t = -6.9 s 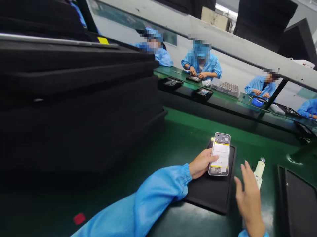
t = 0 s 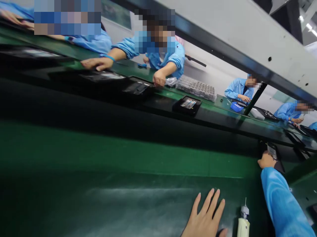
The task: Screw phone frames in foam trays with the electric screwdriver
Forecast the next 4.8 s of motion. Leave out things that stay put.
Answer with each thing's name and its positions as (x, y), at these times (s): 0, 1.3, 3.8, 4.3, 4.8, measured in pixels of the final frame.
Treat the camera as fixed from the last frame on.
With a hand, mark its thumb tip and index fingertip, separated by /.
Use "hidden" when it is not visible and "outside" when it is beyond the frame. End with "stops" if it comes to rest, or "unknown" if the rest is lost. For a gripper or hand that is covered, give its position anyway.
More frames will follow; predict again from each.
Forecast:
left hand: (220, 231)/(226, 201) (232, 227)/(229, 205) unknown

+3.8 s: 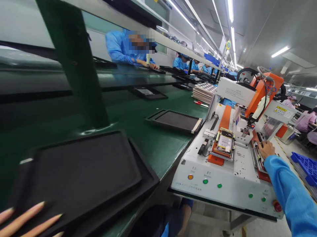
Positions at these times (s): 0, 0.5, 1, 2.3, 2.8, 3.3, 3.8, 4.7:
open phone frame with white battery: (261, 151) (266, 158) (266, 158) hidden hidden hidden hidden hidden
right hand: (259, 143)/(260, 144) (257, 189)/(261, 195) (252, 187)/(253, 193) outside unknown

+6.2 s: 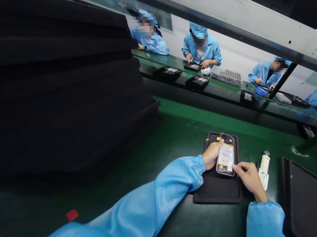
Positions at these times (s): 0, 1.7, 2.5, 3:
open phone frame with white battery: (226, 155) (204, 161) stops
cream electric screwdriver: (264, 171) (253, 161) (251, 171) (250, 174)
left hand: (227, 138)/(231, 149) (218, 180)/(219, 157) (214, 182)/(219, 160) (219, 162)/(218, 145)
right hand: (232, 165)/(234, 176) (231, 155)/(241, 150) unknown

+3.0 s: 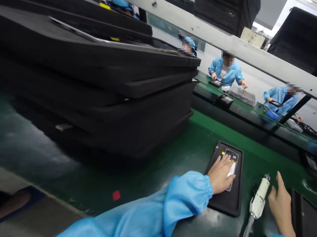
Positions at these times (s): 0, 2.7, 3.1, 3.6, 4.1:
left hand: (233, 177)/(232, 160) (122, 140)/(142, 141) (97, 153)/(144, 148) unknown

